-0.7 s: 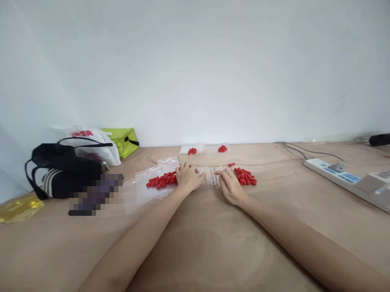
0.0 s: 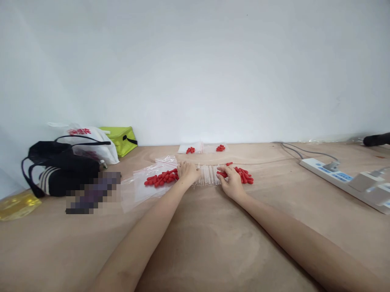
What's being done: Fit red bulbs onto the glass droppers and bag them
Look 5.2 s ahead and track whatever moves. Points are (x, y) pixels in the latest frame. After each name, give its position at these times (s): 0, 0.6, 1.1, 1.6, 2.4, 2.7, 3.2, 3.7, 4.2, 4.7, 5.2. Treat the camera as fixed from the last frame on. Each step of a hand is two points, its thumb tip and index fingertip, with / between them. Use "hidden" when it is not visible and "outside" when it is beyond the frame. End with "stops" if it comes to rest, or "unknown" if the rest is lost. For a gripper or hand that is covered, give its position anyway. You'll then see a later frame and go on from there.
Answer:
red rubber bulb: (222, 174) (212, 178) (211, 181) (212, 186) (219, 190) (218, 195) (216, 195) (217, 180) (230, 160) (229, 169) (229, 169)
glass dropper tube: hidden (195, 181) (200, 181) (203, 184) (208, 191) (208, 195) (208, 194) (205, 187) (230, 173) (231, 179) (231, 179)
left hand: (198, 169)/(195, 170) (194, 183)/(198, 182) (197, 183)/(202, 182) (198, 184)/(203, 184) (205, 193)/(205, 194) (204, 194)/(205, 197) (205, 194)/(205, 197) (205, 190)/(206, 192) (198, 187)/(198, 180) (198, 187)/(199, 183) (191, 182)/(188, 177)
right hand: (219, 174)/(216, 172) (211, 181)/(207, 179) (209, 183)/(205, 180) (209, 187)/(207, 185) (217, 194)/(216, 190) (215, 197)/(213, 195) (213, 198)/(211, 196) (209, 186)/(211, 184) (229, 164)/(230, 163) (235, 161)/(233, 161) (235, 164)/(231, 165)

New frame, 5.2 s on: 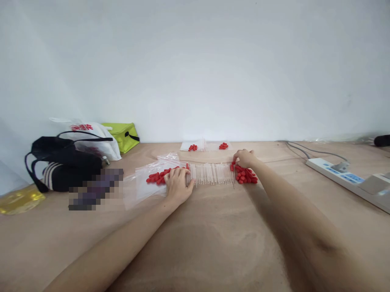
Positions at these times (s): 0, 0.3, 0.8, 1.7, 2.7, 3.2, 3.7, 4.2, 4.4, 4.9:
red rubber bulb: (234, 162) (233, 157) (224, 189) (220, 188) (220, 194) (219, 191) (223, 188) (219, 188) (220, 187) (242, 144)
glass dropper tube: hidden hidden hidden (201, 187) (209, 193) (207, 194) (208, 193) (208, 193) (208, 193) (237, 161)
left hand: (193, 179)/(190, 175) (194, 174)/(190, 174) (197, 169)/(193, 171) (196, 189)/(202, 186) (203, 194)/(210, 193) (203, 194)/(208, 192) (203, 191)/(203, 193) (203, 193)/(204, 198) (204, 192)/(204, 197) (202, 186)/(202, 180)
right hand: (238, 162)/(234, 163) (232, 159)/(229, 152) (225, 192)/(225, 192) (220, 190)/(214, 188) (216, 196)/(214, 196) (211, 197)/(210, 196) (216, 196)/(216, 196) (214, 196)/(215, 198) (216, 196)/(215, 195) (236, 152)/(234, 145)

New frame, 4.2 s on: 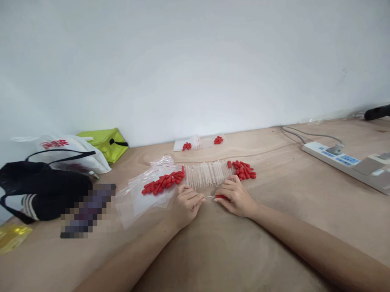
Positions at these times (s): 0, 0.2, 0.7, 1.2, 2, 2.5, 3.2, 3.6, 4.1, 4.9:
red rubber bulb: (220, 196) (220, 196) (238, 145) (229, 158) (224, 163) stops
glass dropper tube: (208, 197) (209, 197) (234, 159) (231, 171) hidden hidden hidden hidden hidden hidden
red rubber bulb: hidden hidden hidden hidden hidden (223, 173) (223, 191) (222, 192) (221, 193) (220, 196)
glass dropper tube: hidden hidden hidden hidden hidden (198, 189) (209, 193) (211, 194) (212, 194) (211, 197)
left hand: (204, 198)/(205, 202) (205, 197)/(206, 201) (202, 190)/(201, 184) (200, 189)/(199, 182) (200, 174)/(196, 175) (196, 189)/(195, 191) (204, 193)/(204, 196) (205, 194)/(205, 197) (207, 195)/(209, 198) (207, 197)/(209, 201)
right hand: (216, 200)/(216, 200) (218, 199)/(216, 198) (232, 150)/(230, 141) (226, 161)/(227, 157) (236, 163)/(238, 164) (221, 176)/(222, 176) (222, 194)/(220, 194) (221, 195)/(219, 195) (220, 196)/(216, 197) (215, 199)/(215, 198)

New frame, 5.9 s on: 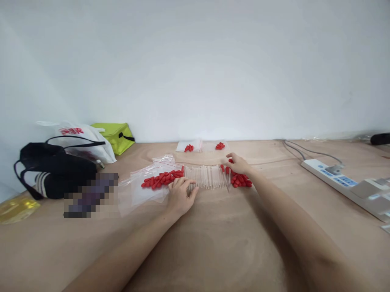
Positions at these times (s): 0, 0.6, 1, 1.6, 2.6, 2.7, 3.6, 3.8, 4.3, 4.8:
red rubber bulb: hidden hidden hidden (230, 167) (212, 196) (213, 197) (210, 194) (212, 197) stops
left hand: (196, 188)/(195, 185) (191, 179)/(188, 178) (204, 172)/(199, 175) (201, 169)/(200, 172) (194, 197)/(202, 198) (195, 197)/(202, 199) (199, 197)/(202, 198) (198, 198)/(200, 200) stops
right hand: (225, 162)/(226, 158) (237, 176)/(244, 177) (239, 175)/(243, 178) (230, 163)/(230, 166) (212, 199)/(208, 199) (212, 199)/(209, 201) (208, 198)/(205, 197) (209, 201)/(208, 200) (212, 198)/(211, 199) (210, 200)/(210, 202)

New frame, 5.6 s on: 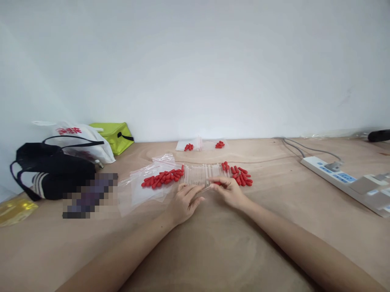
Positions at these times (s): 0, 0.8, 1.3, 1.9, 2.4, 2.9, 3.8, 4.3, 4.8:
glass dropper tube: (205, 187) (227, 176) hidden hidden hidden hidden hidden hidden hidden
red rubber bulb: hidden hidden hidden hidden (231, 171) (213, 191) (213, 194) (212, 198) (232, 159)
glass dropper tube: hidden hidden hidden hidden (199, 177) (203, 191) (205, 195) (204, 198) (222, 171)
left hand: (202, 197)/(204, 189) (195, 193)/(196, 187) (193, 176)/(189, 175) (205, 170)/(200, 170) (197, 177)/(198, 179) (196, 192)/(201, 191) (194, 195)/(205, 195) (198, 197)/(208, 197) (189, 182)/(191, 176)
right hand: (211, 185)/(208, 181) (221, 162)/(226, 155) (233, 170)/(236, 170) (232, 168)/(235, 169) (225, 170)/(225, 173) (216, 193)/(208, 190) (212, 197)/(208, 197) (209, 200)/(206, 199) (230, 156)/(225, 156)

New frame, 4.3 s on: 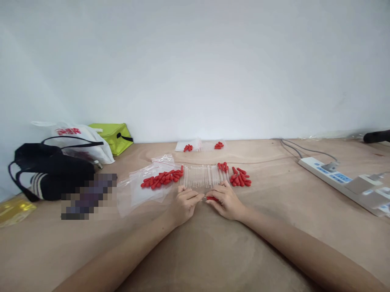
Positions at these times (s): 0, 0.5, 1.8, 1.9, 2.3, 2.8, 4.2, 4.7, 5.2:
red rubber bulb: (211, 199) (230, 160) hidden hidden hidden hidden hidden hidden hidden
glass dropper tube: (204, 199) (221, 171) hidden hidden hidden hidden hidden hidden hidden
red rubber bulb: hidden hidden (233, 162) (232, 161) (215, 179) (210, 190) (210, 193) (229, 152) (227, 160)
glass dropper tube: hidden hidden hidden hidden (197, 179) (200, 190) (203, 195) (232, 173) (227, 176)
left hand: (198, 198)/(207, 198) (188, 182)/(190, 177) (193, 173)/(188, 174) (192, 173)/(188, 174) (194, 175)/(195, 177) (195, 192)/(199, 192) (199, 195)/(204, 196) (191, 183)/(191, 183) (187, 174)/(182, 176)
right hand: (208, 201)/(206, 199) (229, 156)/(224, 156) (235, 165)/(237, 168) (233, 164)/(235, 167) (216, 183)/(216, 179) (211, 193)/(204, 188) (207, 196)/(205, 194) (227, 153)/(224, 152) (222, 160)/(223, 160)

